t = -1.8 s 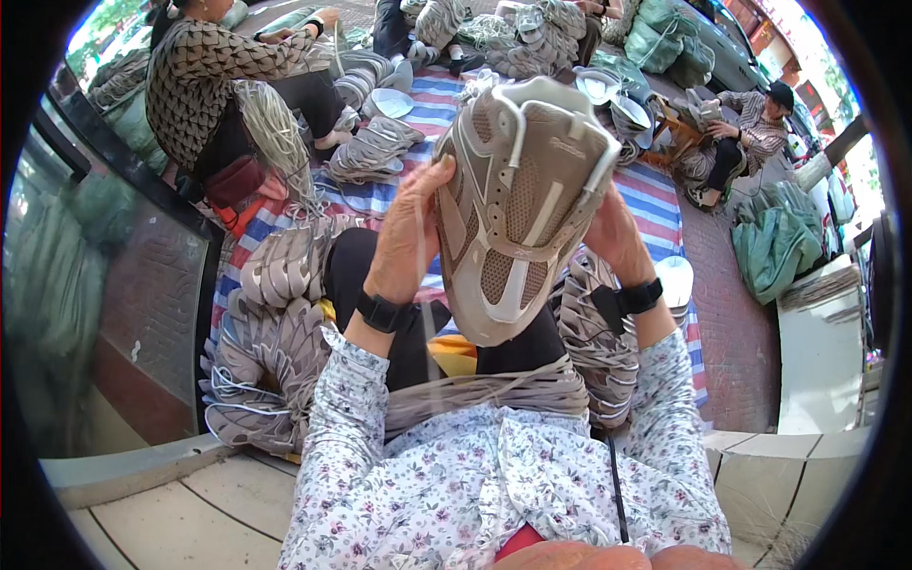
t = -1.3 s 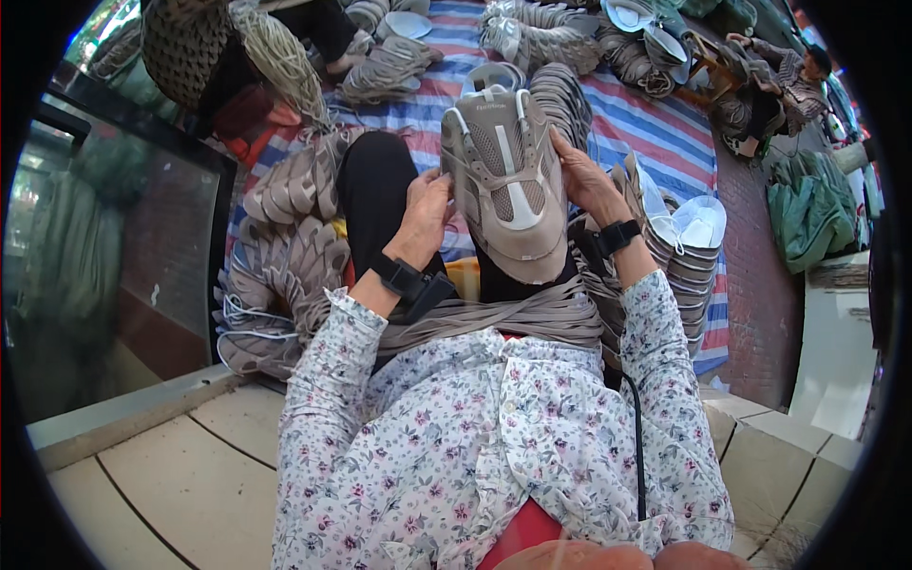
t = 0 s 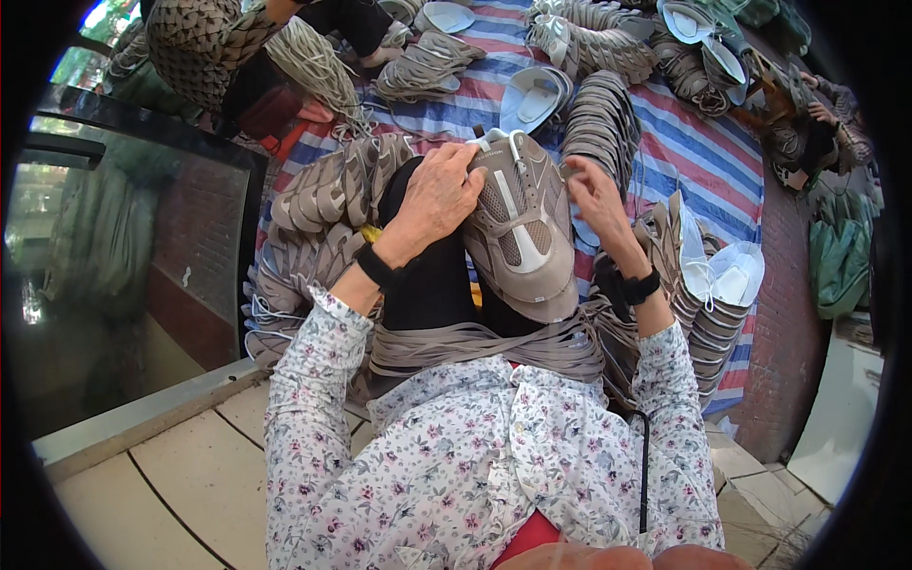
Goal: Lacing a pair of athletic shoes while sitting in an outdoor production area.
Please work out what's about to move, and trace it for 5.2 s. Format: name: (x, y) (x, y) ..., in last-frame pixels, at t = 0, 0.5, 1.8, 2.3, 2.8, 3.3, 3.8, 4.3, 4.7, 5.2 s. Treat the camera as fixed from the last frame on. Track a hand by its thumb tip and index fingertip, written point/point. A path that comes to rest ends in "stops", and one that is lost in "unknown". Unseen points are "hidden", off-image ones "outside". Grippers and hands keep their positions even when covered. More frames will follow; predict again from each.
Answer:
taupe mesh sneaker upper: (519, 225) (511, 245) (531, 249) (534, 250) (518, 234) stops
flat taupe shoelace: hidden hidden hidden hidden hidden hidden (496, 312) (499, 226) (515, 214) (502, 266)
left hand: (480, 171)/(478, 142) (493, 186)/(471, 153) (496, 183)/(502, 149) (483, 184)/(486, 141) (420, 230)/(424, 206) (429, 312)/(440, 295) (456, 314)/(462, 325) (316, 250)/(326, 261) (317, 225)/(324, 236) (511, 281)/(506, 284)
right hand: (571, 181)/(568, 164) (552, 274)/(557, 242) (560, 174)/(567, 172) (531, 189)/(563, 175) (572, 273)/(561, 263) (530, 350)/(528, 341) (534, 309)/(533, 312) (709, 225)/(696, 214) (713, 231)/(711, 197) (509, 251)/(508, 240)

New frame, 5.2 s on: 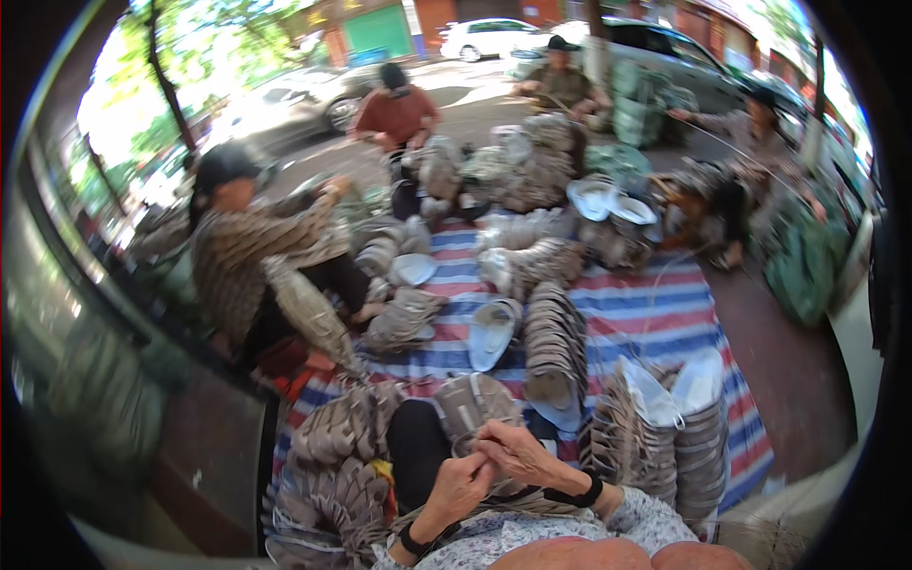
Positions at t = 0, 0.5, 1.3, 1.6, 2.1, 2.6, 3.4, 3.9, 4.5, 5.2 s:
taupe mesh sneaker upper: (477, 410) (477, 410) (477, 410) (477, 410) (471, 435) stops
flat taupe shoelace: (482, 456) (485, 429) (459, 466) (479, 463) (468, 471) (469, 472) (454, 463) (439, 461) (441, 461) (433, 459)
left hand: (491, 464)/(489, 468) (395, 460)/(405, 450) (199, 451)/(202, 440) (280, 437)/(272, 411) (450, 470)/(460, 469) (467, 473)/(476, 478) (462, 462)/(473, 470) (455, 460)/(466, 465) (453, 460)/(467, 464) (446, 452)/(463, 448)
right hand: (482, 445)/(481, 438) (582, 383)/(581, 383) (701, 385)/(702, 380) (632, 390)/(628, 388) (499, 432)/(496, 430) (507, 426)/(506, 424) (497, 434)/(481, 429) (489, 451)/(482, 446) (486, 459)/(482, 449) (488, 437)/(474, 436)

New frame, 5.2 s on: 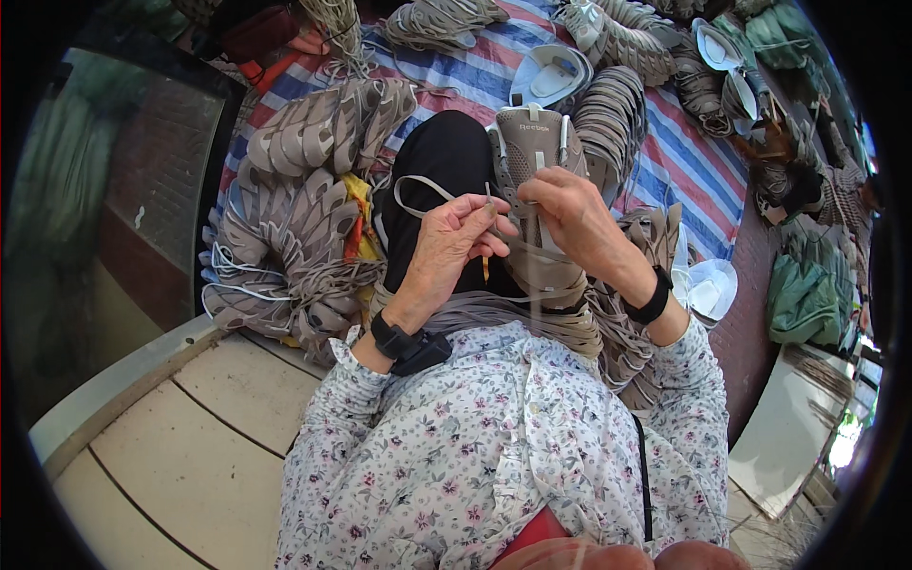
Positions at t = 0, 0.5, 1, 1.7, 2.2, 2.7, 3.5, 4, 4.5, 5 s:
taupe mesh sneaker upper: (539, 202) (534, 208) (535, 202) (525, 198) (524, 195) (512, 183) (537, 194) stops
flat taupe shoelace: (459, 205) (446, 202) (514, 208) (294, 195) (226, 234) (175, 205) (561, 171) (478, 184) (356, 218) (433, 180)
left hand: (486, 204)/(504, 205) (487, 198)/(506, 196) (486, 177)/(502, 182) unknown
right hand: (543, 207)/(528, 197) (502, 199)/(501, 186) (547, 163)/(540, 158) (524, 157)/(516, 154) (505, 168)/(497, 166) (474, 170)/(466, 163) (714, 196)/(708, 184) (646, 190)/(637, 190) (350, 220)/(328, 248) (568, 134)/(567, 139)

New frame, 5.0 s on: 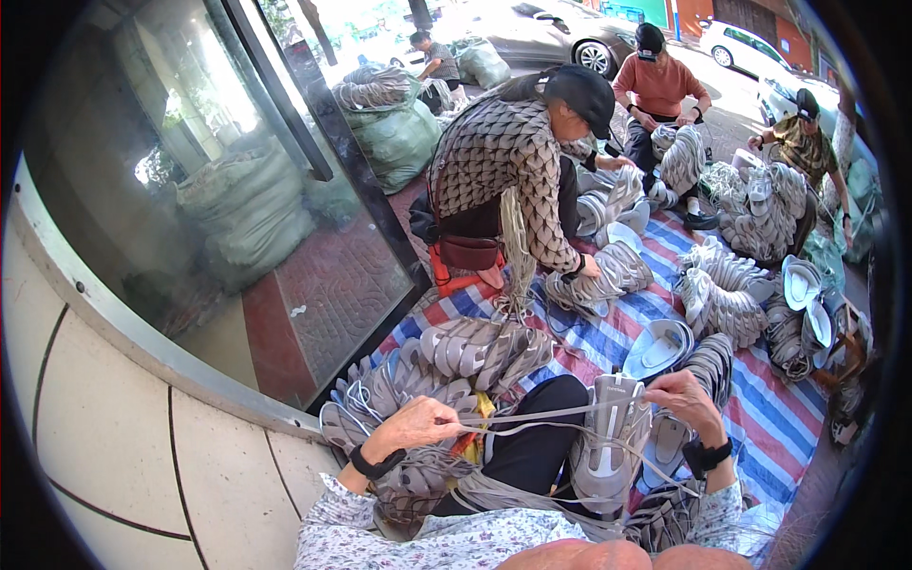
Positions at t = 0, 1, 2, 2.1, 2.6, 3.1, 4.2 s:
taupe mesh sneaker upper: (611, 442) (610, 448) (619, 457) (620, 458) (621, 454) (623, 452) (630, 453)
flat taupe shoelace: (549, 416) (576, 445) (595, 467) (596, 467) (601, 467) (609, 460) (610, 460)
left hand: (459, 427)/(453, 426) (575, 460)/(579, 462) (594, 457)/(589, 468) (595, 456)/(590, 468) (599, 455)/(587, 459) (605, 450)/(593, 454) (603, 472)/(602, 452)
right hand: (647, 396)/(646, 399) (596, 449)/(599, 444) (615, 467)/(618, 466) (614, 466)/(618, 467) (612, 464)/(615, 463) (626, 454)/(628, 448) (617, 461)/(617, 455)

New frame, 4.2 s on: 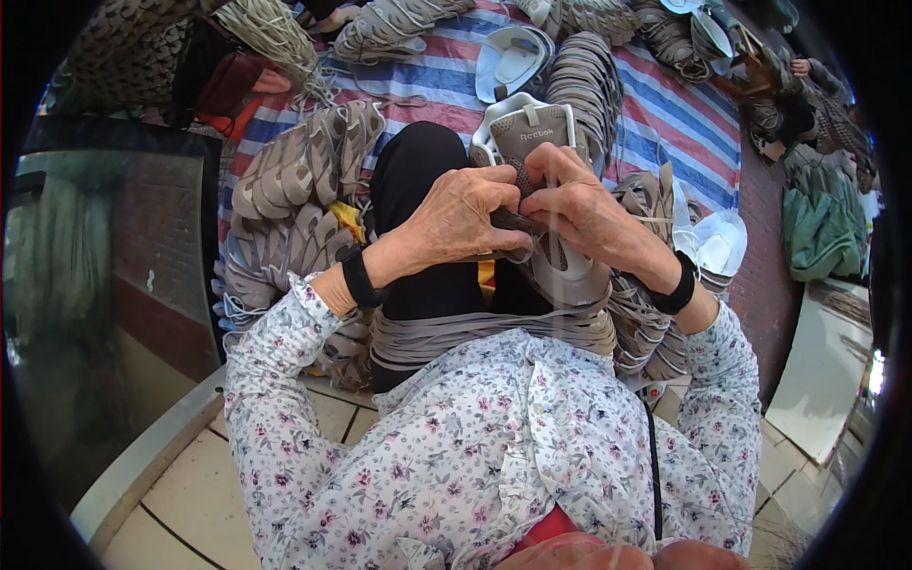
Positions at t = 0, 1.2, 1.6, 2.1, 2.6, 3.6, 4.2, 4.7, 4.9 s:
taupe mesh sneaker upper: (547, 202) (546, 203) (543, 203) (539, 200) (539, 202) (532, 195) (515, 193) (511, 186) (501, 184)
flat taupe shoelace: (523, 221) (514, 218) (510, 215) (510, 217) (560, 181) (551, 220) (597, 220) (578, 245) (578, 249)
left hand: (522, 239)/(506, 214) (521, 231)/(506, 214) (514, 224)/(502, 211) (502, 221)/(502, 207) (502, 222)/(500, 211) (509, 214)/(525, 173) (490, 197)/(498, 156) (491, 173)/(492, 132) (492, 168)/(482, 132)
right hand: (534, 219)/(529, 211) (524, 214)/(523, 210) (521, 213)/(518, 204) (529, 204)/(528, 199) (687, 29)/(691, 32) (573, 234)/(570, 231) (722, 278)/(719, 273) (710, 342)/(708, 338) (710, 353)/(711, 349)

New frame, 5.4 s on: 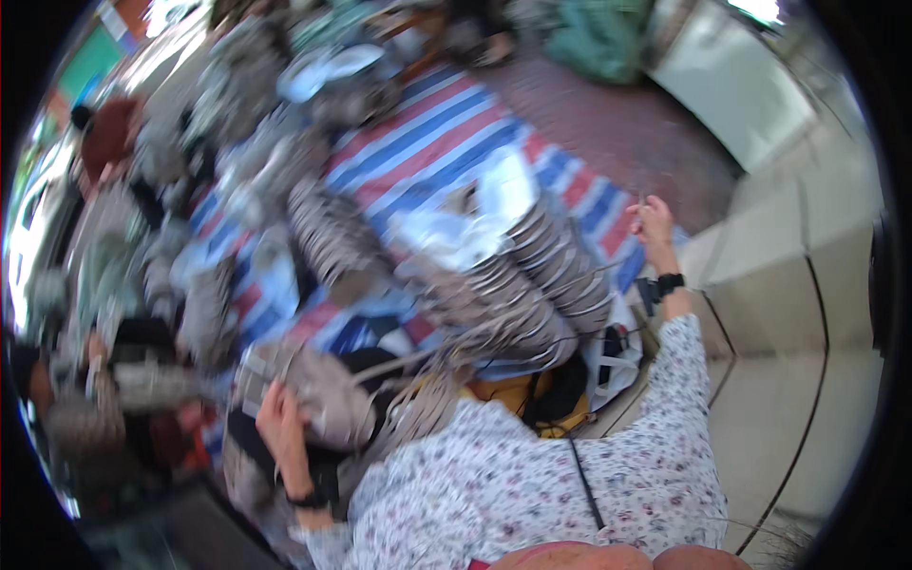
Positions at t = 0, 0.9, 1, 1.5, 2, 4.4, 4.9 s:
flat taupe shoelace: (413, 358) (318, 379) (317, 379) (316, 374) (301, 386) (295, 398) (321, 427)
left hand: (288, 392)/(283, 377) (310, 387)/(293, 368) (309, 387)/(293, 368) (313, 384)/(296, 363) (302, 387)/(287, 368) (264, 419)/(275, 410) outside
right hand: (643, 203)/(645, 194) (321, 368)/(325, 369) (320, 367)/(325, 371) (315, 369)/(321, 366) (304, 377)/(305, 373) (310, 357)/(312, 354) (291, 364)/(291, 365)

